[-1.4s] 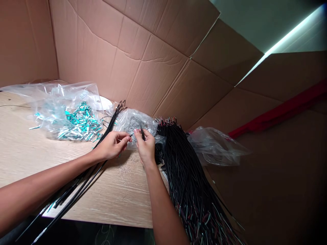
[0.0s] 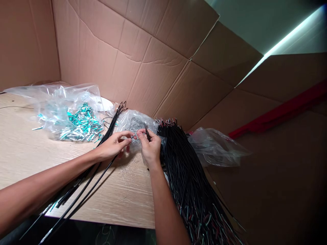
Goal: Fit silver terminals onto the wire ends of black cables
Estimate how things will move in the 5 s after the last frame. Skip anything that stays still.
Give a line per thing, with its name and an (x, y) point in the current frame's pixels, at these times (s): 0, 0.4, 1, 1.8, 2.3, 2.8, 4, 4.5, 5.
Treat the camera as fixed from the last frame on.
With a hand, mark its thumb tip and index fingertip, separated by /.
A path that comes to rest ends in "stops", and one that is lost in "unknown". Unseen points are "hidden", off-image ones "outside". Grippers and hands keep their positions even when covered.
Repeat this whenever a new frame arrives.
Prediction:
small black snips: (148, 134) (147, 136) (142, 140) (141, 139) (144, 134) hidden (126, 114) (136, 136) hidden
single black cable: (97, 182) (98, 181) (96, 182) (85, 182) (84, 182) (87, 180) (92, 182) (91, 180) (101, 176)
left hand: (135, 139)/(137, 138) (133, 136)/(132, 141) (132, 136)/(129, 142) (130, 137)/(126, 142) (134, 138)/(131, 145) (133, 137)/(130, 144) (131, 140)/(128, 141) (131, 133)/(127, 137) (133, 157)/(134, 162)
right hand: (137, 132)/(138, 133) (141, 129)/(137, 135) (134, 134)/(130, 141) (132, 133)/(130, 141) (136, 131)/(137, 135) unknown

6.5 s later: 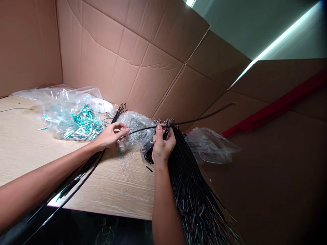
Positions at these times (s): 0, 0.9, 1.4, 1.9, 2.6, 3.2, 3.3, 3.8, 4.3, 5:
small black snips: (167, 131) (155, 129) (150, 128) (147, 131) (167, 141) (144, 136) (145, 134) (141, 137) (145, 132) (144, 133)
single black cable: (174, 125) (110, 180) (100, 178) (101, 177) (106, 178) (106, 180) (106, 181) (103, 178) (100, 179) (99, 178)
left hand: (130, 129)/(129, 131) (123, 121)/(124, 125) (132, 135)/(133, 140) (134, 137)/(132, 145) (133, 140)/(135, 141) (135, 141)/(133, 141) (134, 141)/(133, 141) (132, 134)/(130, 136) (134, 136)/(132, 144) (135, 138)/(132, 145)

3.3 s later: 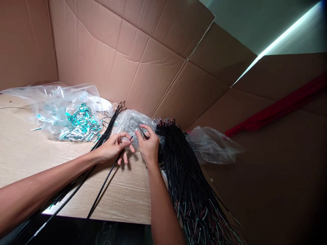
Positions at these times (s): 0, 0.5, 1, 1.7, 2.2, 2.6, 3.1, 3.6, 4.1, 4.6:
small black snips: (145, 134) (141, 137) (145, 132) (144, 133) (141, 136) (141, 136) (142, 135) (134, 139) (136, 139) (141, 137)
single black cable: (104, 184) (100, 182) (96, 184) (96, 182) (98, 182) (97, 184) (97, 183) (98, 183) (96, 183) (81, 179)
left hand: (134, 142)/(133, 141) (131, 134)/(129, 136) (133, 137)/(131, 145) (134, 139)/(132, 146) (133, 136)/(132, 139) (128, 140)/(131, 138) (126, 137)/(128, 136) (127, 138)/(129, 141) (130, 138)/(127, 144) (127, 133)/(129, 136)
right hand: (137, 131)/(138, 127) (133, 133)/(131, 134) (135, 131)/(136, 133) stops

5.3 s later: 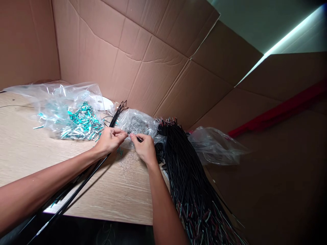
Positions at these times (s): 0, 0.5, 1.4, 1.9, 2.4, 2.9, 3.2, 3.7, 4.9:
small black snips: (139, 139) (145, 137) (140, 139) (142, 137) (141, 138) (146, 137) (141, 135) (141, 139) (139, 136)
single black cable: (85, 182) (92, 182) (86, 181) (88, 180) (87, 181) stops
right hand: (132, 133)/(131, 142) (139, 130)/(137, 139) (133, 133)/(131, 141) (137, 135)/(138, 140) (134, 133)/(133, 141) (141, 133)/(144, 142) (135, 133)/(137, 140) (135, 131)/(135, 142) (133, 134)/(134, 138)

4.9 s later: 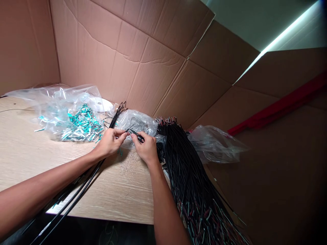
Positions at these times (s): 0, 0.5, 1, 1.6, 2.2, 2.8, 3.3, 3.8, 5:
small black snips: (138, 136) (138, 137) (144, 135) (139, 137) (138, 138) (138, 136) (140, 138) (144, 134) (141, 138)
left hand: (130, 134)/(125, 143) (128, 136)/(127, 139) (126, 132)/(127, 138) (128, 136)/(125, 144) (127, 135)/(124, 143) (130, 131)/(129, 141) (131, 131)/(128, 141) (134, 138)/(132, 145) (130, 133)/(128, 138)
right hand: (132, 135)/(133, 138) (132, 132)/(134, 142) (138, 131)/(139, 139) (133, 134)/(134, 143) (132, 133)/(134, 143) (133, 133)/(136, 142) (133, 133)/(134, 141) (137, 129)/(138, 135) (134, 130)/(131, 140)

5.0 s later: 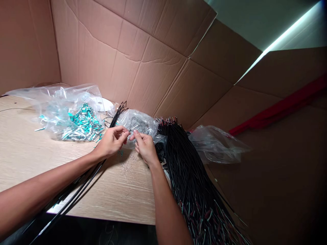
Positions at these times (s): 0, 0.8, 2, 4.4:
left hand: (131, 133)/(129, 138) (131, 129)/(129, 140) (132, 138)/(128, 145) (131, 134)/(128, 140)

